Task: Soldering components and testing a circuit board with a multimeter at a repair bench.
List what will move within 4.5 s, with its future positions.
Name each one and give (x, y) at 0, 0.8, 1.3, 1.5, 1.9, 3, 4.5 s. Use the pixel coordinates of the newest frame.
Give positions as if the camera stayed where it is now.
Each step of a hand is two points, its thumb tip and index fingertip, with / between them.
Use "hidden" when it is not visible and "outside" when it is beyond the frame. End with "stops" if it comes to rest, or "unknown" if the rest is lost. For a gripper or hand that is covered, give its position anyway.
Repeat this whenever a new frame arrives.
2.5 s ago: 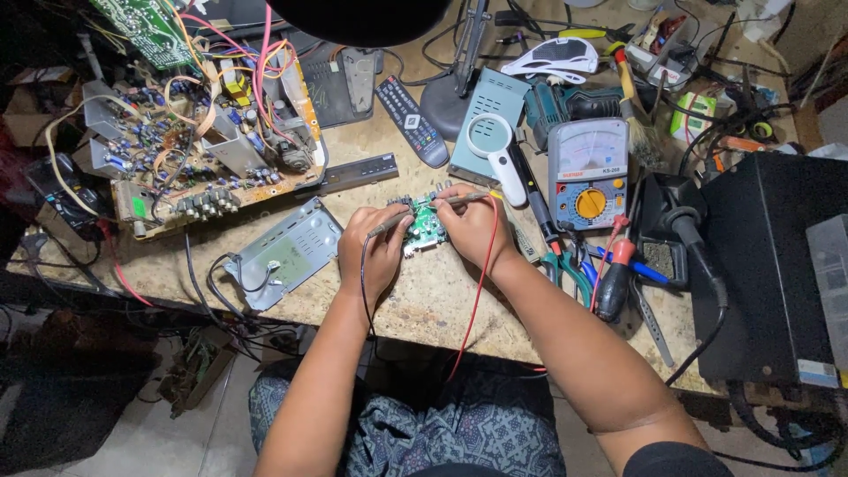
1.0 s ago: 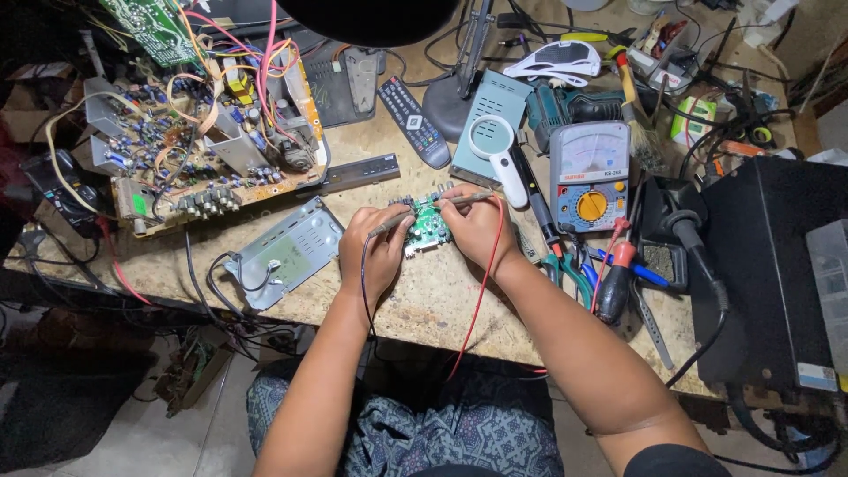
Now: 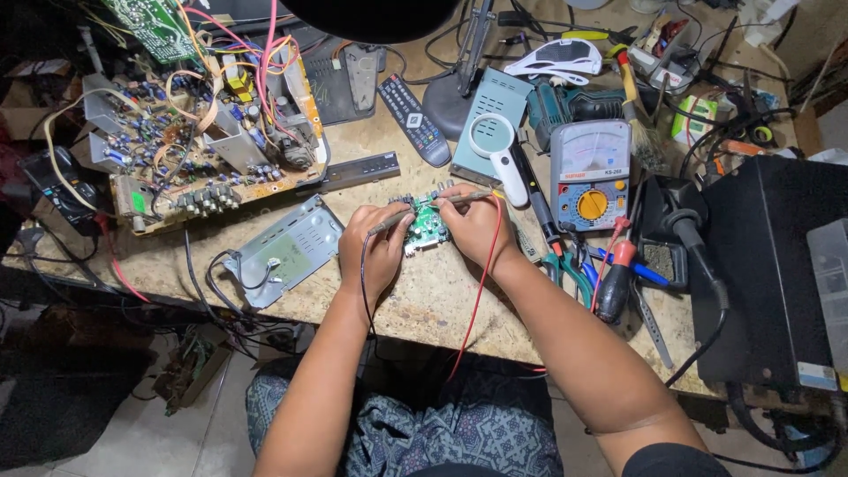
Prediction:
multimeter probe with red lead: (465, 197) (468, 195) (468, 195) (474, 194) (474, 195) (472, 194) (475, 401)
right hand: (440, 204)/(440, 198) (444, 203)/(441, 199) (444, 203)/(443, 198) (446, 199)/(445, 195) (446, 203)/(446, 200) (447, 202)/(446, 197) outside/(412, 396)

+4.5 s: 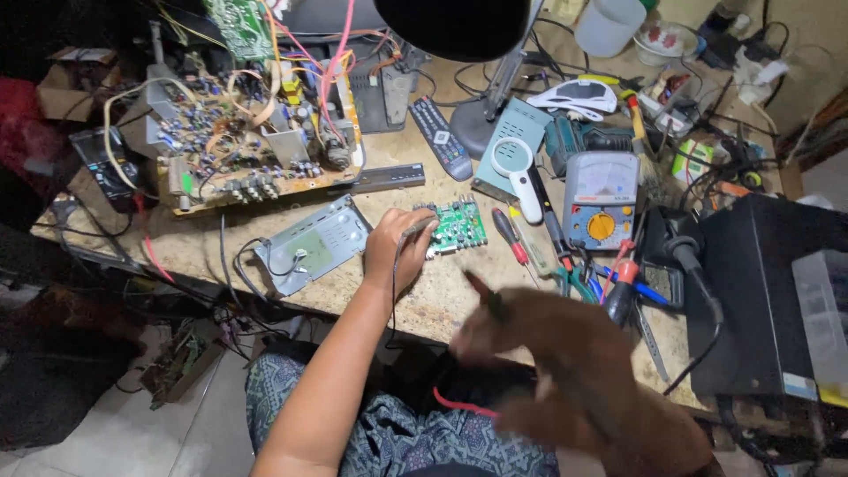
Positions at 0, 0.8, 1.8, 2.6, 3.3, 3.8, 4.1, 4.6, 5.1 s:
small green circuit board: (452, 227) (452, 227) (450, 226) (447, 228) (447, 229) (441, 230) (442, 229) (441, 228) (427, 241)
multimeter probe with black lead: (416, 227) (420, 228) (391, 217) (260, 309) (237, 294) (359, 262) (386, 237) (381, 235) (367, 234)
multimeter probe with red lead: (537, 344) (501, 238) (499, 217) (501, 222) (496, 229) (484, 239) (481, 241) (459, 254) (466, 251)
grey metal chassis tray with cord: (313, 245) (313, 245) (313, 245) (299, 250) (279, 238) stops
left hand: (435, 223)/(436, 218) (440, 224)/(435, 219) (409, 205)/(408, 205) (265, 292)/(238, 283) (228, 276)/(216, 269) (377, 241)/(371, 216) (401, 222)/(396, 204) (400, 223)/(404, 212) (384, 219)/(390, 210)
right hand: (507, 429)/(476, 345) (468, 215)/(454, 210) (487, 215)/(482, 204) (483, 219)/(483, 207) (489, 228)/(486, 221) (476, 245)/(474, 230) (470, 247)/(469, 231) (452, 255)/(450, 246) (442, 248)/(444, 240)

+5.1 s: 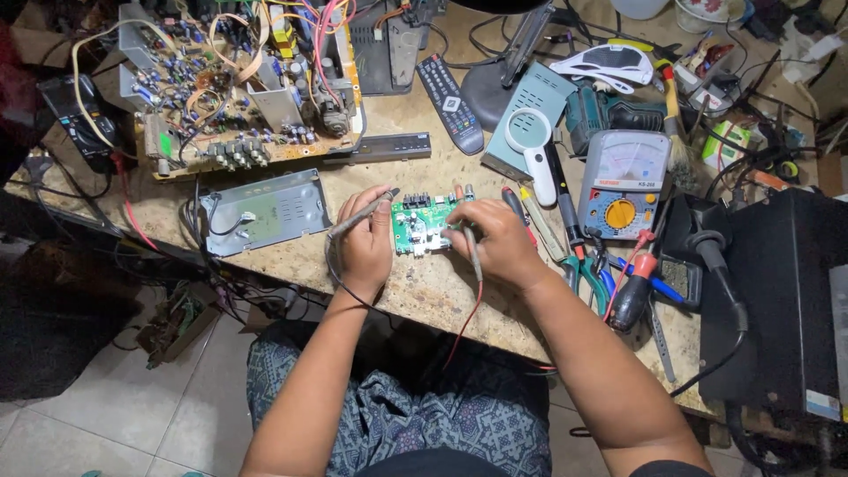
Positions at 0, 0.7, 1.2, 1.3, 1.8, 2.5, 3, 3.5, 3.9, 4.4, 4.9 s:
small green circuit board: (428, 223) (443, 225) (447, 224) (448, 223) (449, 223) (442, 225) (434, 227) (431, 227) (436, 226) (433, 224) (435, 213)
multimeter probe with black lead: (362, 213) (371, 211) (384, 214) (383, 213) (387, 211) (382, 211) (369, 210) (383, 225) (408, 260) (375, 226) (378, 214)
multimeter probe with red lead: (469, 236) (504, 208) (528, 190) (527, 191) (519, 196) (480, 226) (467, 236) (463, 237) (469, 231) (466, 232) (475, 229)
left hand: (381, 198)/(388, 187) (402, 208)/(400, 203) (409, 208)/(409, 202) (410, 210)/(410, 204) (416, 211)/(412, 210) (406, 207)/(405, 205) (391, 203)/(391, 200) (400, 211)/(398, 205) (433, 240)/(432, 225) (393, 207)/(389, 197) (393, 198)/(391, 191)
right hand: (443, 231)/(447, 222) (478, 197)/(481, 179) (493, 185)/(488, 185) (490, 186)/(487, 185) (487, 199)/(482, 195) (462, 229)/(461, 211) (450, 259)/(451, 225) (433, 267)/(448, 229) (450, 241)/(458, 225) (455, 242)/(458, 231) (442, 255)/(465, 226)

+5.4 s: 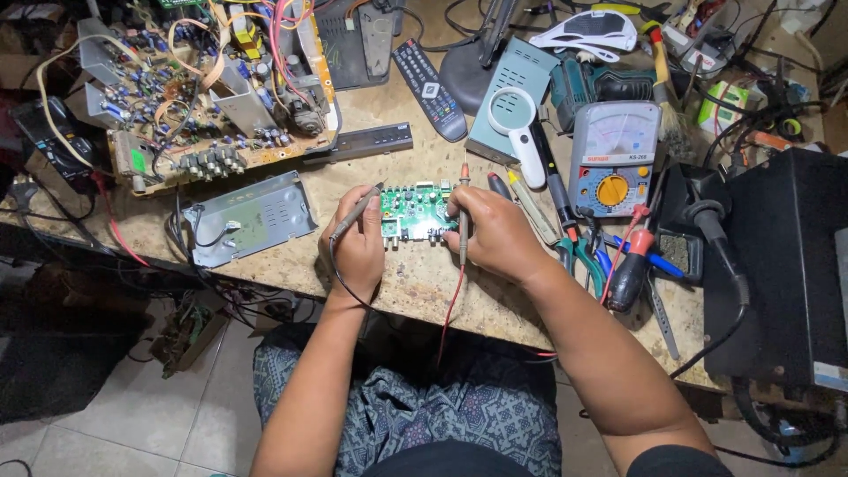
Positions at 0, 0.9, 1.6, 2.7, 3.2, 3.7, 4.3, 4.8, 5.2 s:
multimeter probe with black lead: (355, 212) (333, 204) (326, 214) (367, 207) stops
multimeter probe with red lead: (464, 219) (465, 219) (465, 212) (475, 204) (472, 209) (471, 209) (472, 212) hidden hidden
left hand: (373, 195)/(373, 189) (358, 197)/(366, 197) (350, 201)/(360, 195) (396, 206)/(395, 209) (398, 208)/(397, 210) (398, 208)/(397, 211) (399, 207)/(398, 211) (394, 208)/(399, 206) (392, 208)/(396, 206)
right hand: (447, 239)/(452, 216) (454, 250)/(455, 219) (451, 229)/(450, 207) (440, 211)/(440, 200) (438, 217)/(438, 208) (440, 217)/(438, 208) (442, 212)/(438, 205) (415, 472)/(413, 470) outside

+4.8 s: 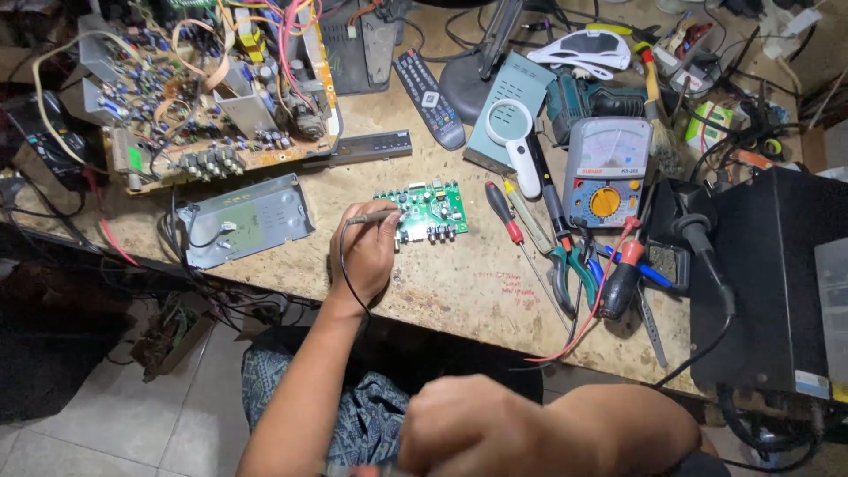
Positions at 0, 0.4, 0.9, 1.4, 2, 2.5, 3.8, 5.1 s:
multimeter probe with black lead: (372, 216) (370, 217) (347, 213) (358, 217) (378, 204) (382, 203) (388, 203) (381, 205)
multimeter probe with red lead: hidden hidden hidden (491, 177) (490, 181) (483, 184) (480, 186) (508, 174)
left hand: (393, 213)/(397, 211) (391, 213)/(394, 211) (372, 208)/(376, 206) (384, 206)/(381, 201) (406, 201)/(409, 202) (408, 203)/(409, 204) (410, 202)/(408, 204) (403, 199)/(402, 194)
right hand: (420, 474)/(414, 473) outside outside (460, 170)/(458, 154) (458, 186)/(454, 186) (452, 193)/(449, 192) (451, 194)/(447, 192) (474, 171)/(470, 169)

